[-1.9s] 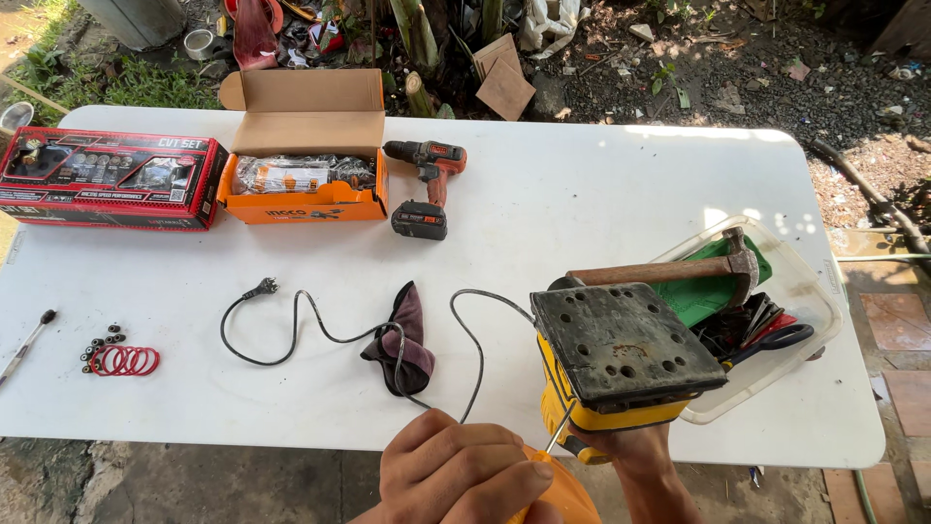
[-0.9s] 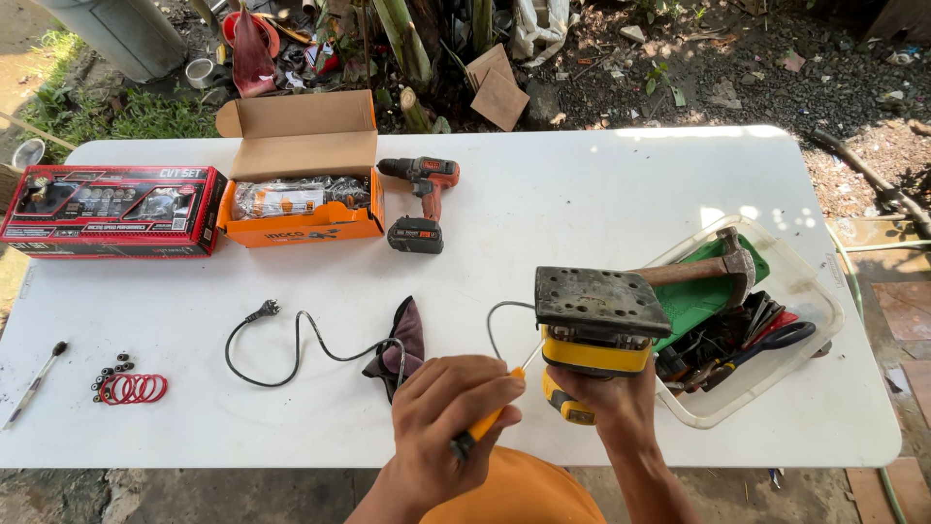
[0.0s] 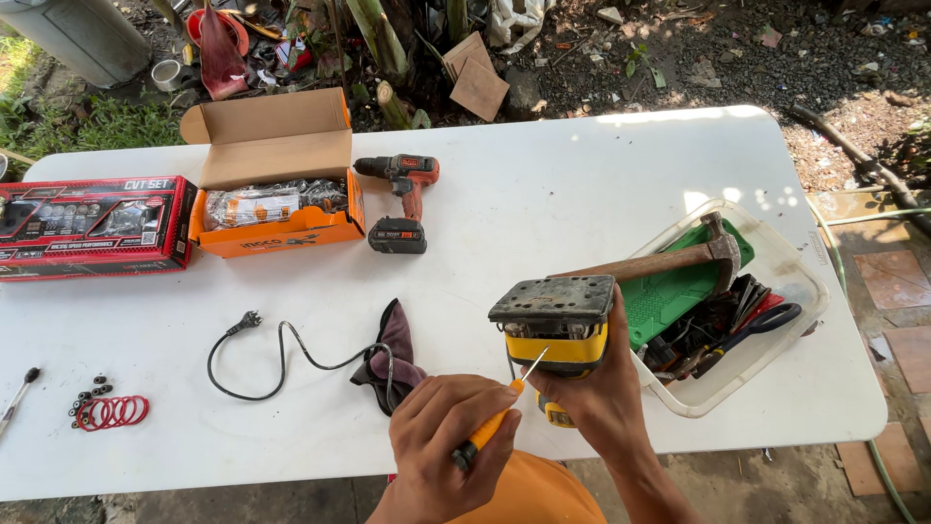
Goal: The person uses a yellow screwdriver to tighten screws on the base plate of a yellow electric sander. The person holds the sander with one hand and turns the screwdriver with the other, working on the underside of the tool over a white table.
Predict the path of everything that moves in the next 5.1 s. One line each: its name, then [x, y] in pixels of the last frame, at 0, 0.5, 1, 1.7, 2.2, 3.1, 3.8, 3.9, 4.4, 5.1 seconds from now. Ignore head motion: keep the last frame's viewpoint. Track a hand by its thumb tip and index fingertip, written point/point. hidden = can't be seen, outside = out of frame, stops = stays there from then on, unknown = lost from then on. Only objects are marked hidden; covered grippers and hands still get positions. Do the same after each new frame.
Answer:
yellow electric sander: [554, 335] [559, 342] [555, 335] [553, 337] [552, 350] [589, 353] [558, 357] [559, 353] [574, 362] [575, 372]
yellow screwdriver: [498, 413] [467, 391] [553, 398] [506, 410] [433, 410] [508, 390] [414, 317] [408, 319] [399, 424] [424, 395]
left hand: [513, 410]/[505, 395] [482, 385]/[480, 369] [554, 410]/[560, 385] [530, 396]/[521, 382] [450, 399]/[437, 390] [508, 371]/[524, 343] [447, 292]/[462, 256] [437, 293]/[447, 258] [454, 395]/[438, 407] [467, 386]/[453, 379]
right hand: [526, 370]/[604, 281] [531, 383]/[576, 291] [552, 376]/[564, 307] [522, 396]/[616, 289] [533, 395]/[565, 313] [600, 379]/[568, 341] [524, 405]/[551, 306] [525, 406]/[558, 308] [533, 411]/[553, 338] [537, 421]/[556, 341]

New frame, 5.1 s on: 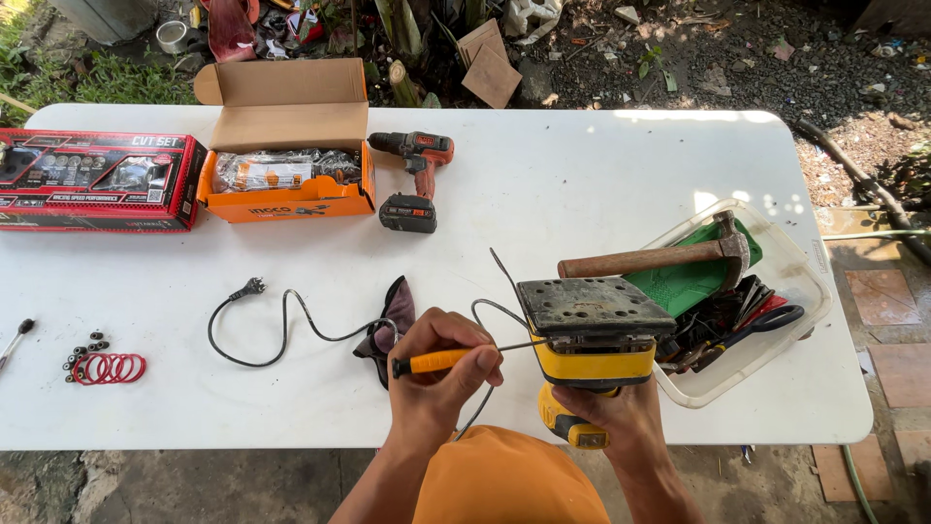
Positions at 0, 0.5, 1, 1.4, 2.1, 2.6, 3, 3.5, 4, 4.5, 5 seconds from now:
yellow electric sander: [592, 346] [591, 348] [623, 338] [586, 327] [529, 331] [511, 309] [497, 300] [466, 303] [449, 300] [447, 301] [506, 318]
yellow screwdriver: [448, 358] [466, 365] [451, 362] [510, 389] [402, 374] [414, 324] [372, 285] hidden hidden hidden [389, 275]
left hand: [491, 351]/[477, 345] [516, 371]/[509, 364] [494, 363]/[474, 349] [541, 363]/[528, 347] [439, 355]/[426, 336] [447, 320]/[433, 310] [411, 291]/[403, 282] [454, 323]/[465, 305] [435, 314]/[453, 296] [401, 301]/[455, 320] [401, 278]/[408, 292]
right hand: [554, 390]/[574, 317] [558, 392]/[572, 319] [594, 371]/[604, 321] [552, 362]/[584, 315] [492, 361]/[523, 323] [479, 347]/[538, 284] [467, 337]/[558, 254] [456, 346]/[497, 271] [453, 352]/[500, 294] [515, 340]/[514, 329] [465, 351]/[453, 302]

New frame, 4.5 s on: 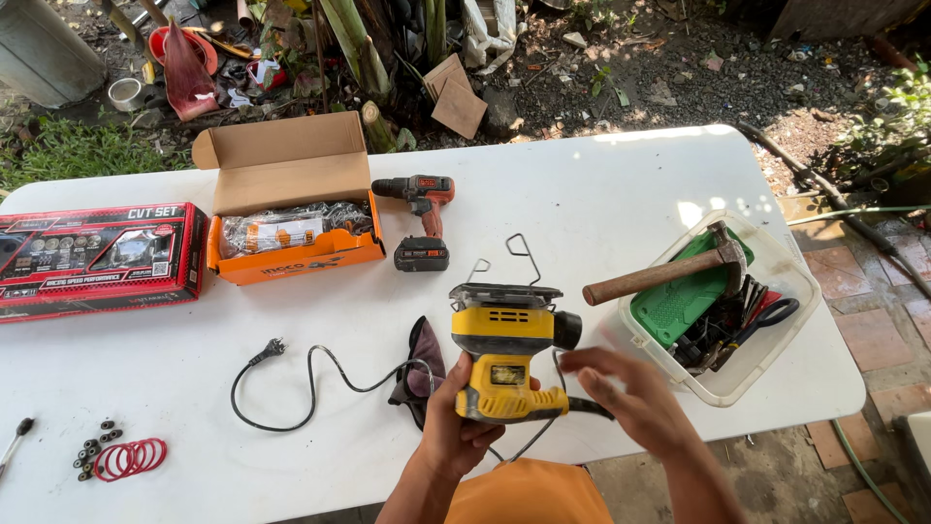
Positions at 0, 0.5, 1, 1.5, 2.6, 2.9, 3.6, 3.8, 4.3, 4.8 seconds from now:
yellow electric sander: [505, 346] [573, 356] [593, 341] [583, 331] [607, 340] [624, 351] [628, 352] [621, 347] [616, 353] [622, 349]
yellow screwdriver: hidden [452, 332] [599, 404] [578, 361] [583, 354] [618, 395] [628, 408] [618, 378] [625, 369] [604, 363]
left hand: [461, 355]/[513, 363] [467, 334]/[470, 345] [615, 397]/[600, 386] [604, 354]/[592, 352] [610, 354]/[599, 348] [625, 383]/[612, 375] [650, 402]/[625, 388] [654, 364]/[638, 361] [659, 362]/[646, 358] [640, 355]/[628, 352]
right hand: [582, 375]/[567, 362] [545, 397]/[512, 347] [561, 381]/[551, 335] [555, 382]/[556, 352] [575, 396]/[564, 354] [589, 406]/[573, 360] [604, 418]/[591, 370] [591, 408]/[583, 364] [584, 407]/[579, 368] [583, 412]/[571, 358]

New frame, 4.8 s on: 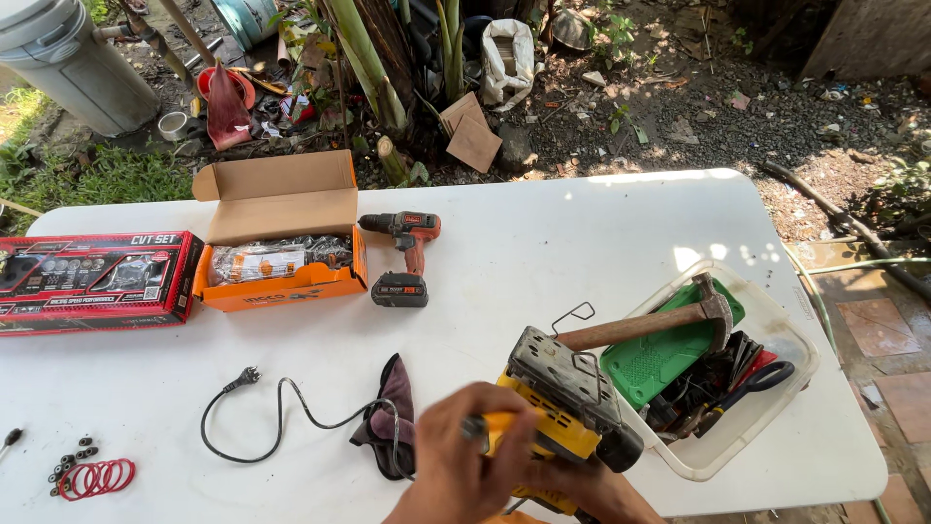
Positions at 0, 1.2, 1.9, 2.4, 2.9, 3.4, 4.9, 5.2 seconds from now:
yellow electric sander: [563, 405] [567, 387] [570, 400] [564, 395] [530, 352] [533, 343] [488, 351] [475, 357]
yellow screwdriver: [499, 422] [522, 438] [486, 419] [484, 399] [463, 341] [454, 314] [377, 351] [378, 327]
left hand: [539, 418]/[524, 413] [542, 413]/[524, 410] [521, 409]/[504, 409] [515, 390]/[501, 390] [488, 334]/[476, 334] [475, 323]/[468, 317] [406, 351]/[391, 347] [398, 322]/[410, 318]
right hand: [509, 469]/[512, 408] [529, 443]/[531, 408] [520, 456]/[529, 416] [522, 452]/[529, 410] [502, 398]/[510, 366] [499, 385]/[511, 348] [445, 393]/[461, 353] [449, 387]/[454, 338]

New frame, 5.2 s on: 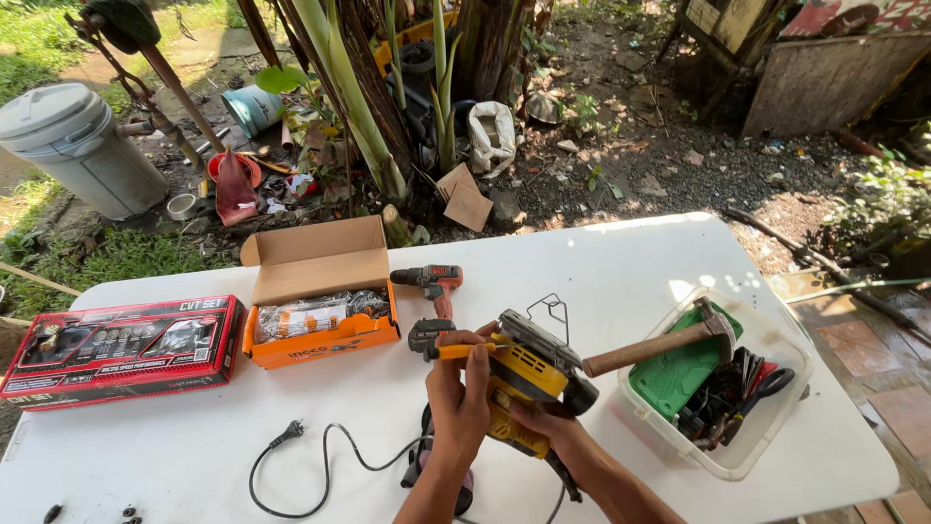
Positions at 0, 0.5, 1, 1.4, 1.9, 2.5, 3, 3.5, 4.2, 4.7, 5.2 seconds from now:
yellow electric sander: [531, 378] [527, 344] [528, 345] [527, 348] [527, 360] [525, 365] [526, 370] [525, 368] [523, 372] [530, 370] [537, 364]
yellow screwdriver: [461, 351] [459, 361] [472, 373] [468, 363] [483, 374] [476, 400] [473, 392] [490, 387] [460, 386] [470, 391] [472, 403]
left hand: [480, 344]/[487, 341] [480, 356]/[471, 351] [490, 364]/[483, 357] [491, 363]/[482, 354] [499, 368]/[490, 363] [494, 393]/[490, 385] [490, 385]/[484, 374] [503, 383]/[497, 374] [483, 380]/[478, 374] [487, 386]/[481, 378] [488, 392]/[484, 382]
right hand: [514, 405]/[507, 365] [485, 408]/[521, 391] [488, 399]/[532, 374] [489, 403]/[528, 382] [490, 425]/[517, 406] [494, 439]/[512, 405] [493, 438]/[520, 404] [489, 445]/[519, 423] [491, 445]/[525, 413] [497, 437]/[529, 403] [501, 432]/[533, 404]

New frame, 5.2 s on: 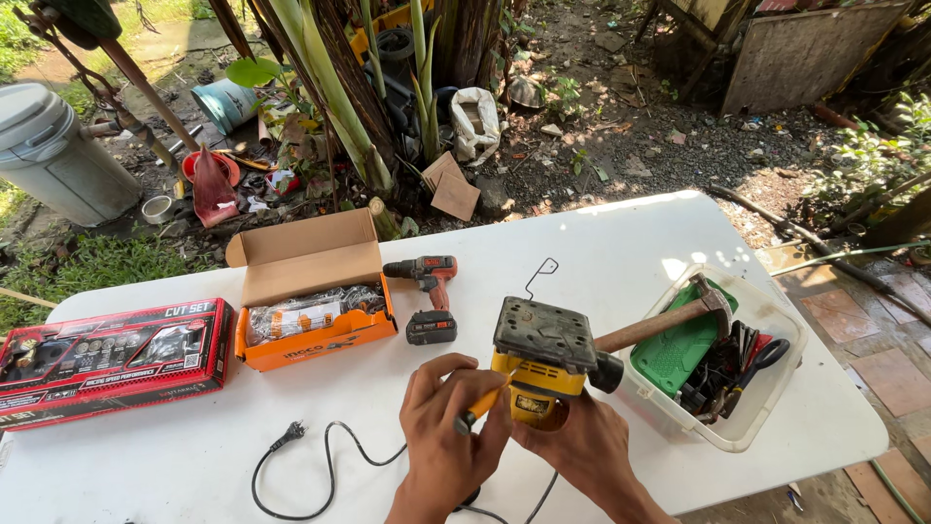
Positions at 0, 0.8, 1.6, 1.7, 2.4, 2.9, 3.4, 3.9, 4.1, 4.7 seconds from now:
yellow electric sander: [543, 357] [538, 358] [543, 358] [540, 359] [530, 361] [490, 390] [517, 382] [577, 347] [573, 346] [572, 331]
yellow screwdriver: [483, 403] [498, 414] [511, 427] [505, 425] [462, 390] [466, 374] [469, 361] [458, 374] [518, 394] [570, 351]
left hand: [498, 390]/[495, 380] [508, 400]/[500, 392] [493, 425]/[519, 389] [495, 424]/[515, 390] [484, 388]/[481, 373] [453, 397]/[480, 370] [480, 368]/[510, 365] [455, 357]/[466, 367] [530, 386]/[517, 384] [589, 347]/[573, 331]
right hand: [510, 428]/[540, 397] [508, 426]/[541, 391] [516, 430]/[544, 394] [514, 427]/[546, 392] [501, 426]/[541, 393] [547, 504]/[540, 415] [534, 427]/[520, 383] [559, 376]/[565, 341] [560, 376]/[563, 339] [569, 352]/[565, 333]

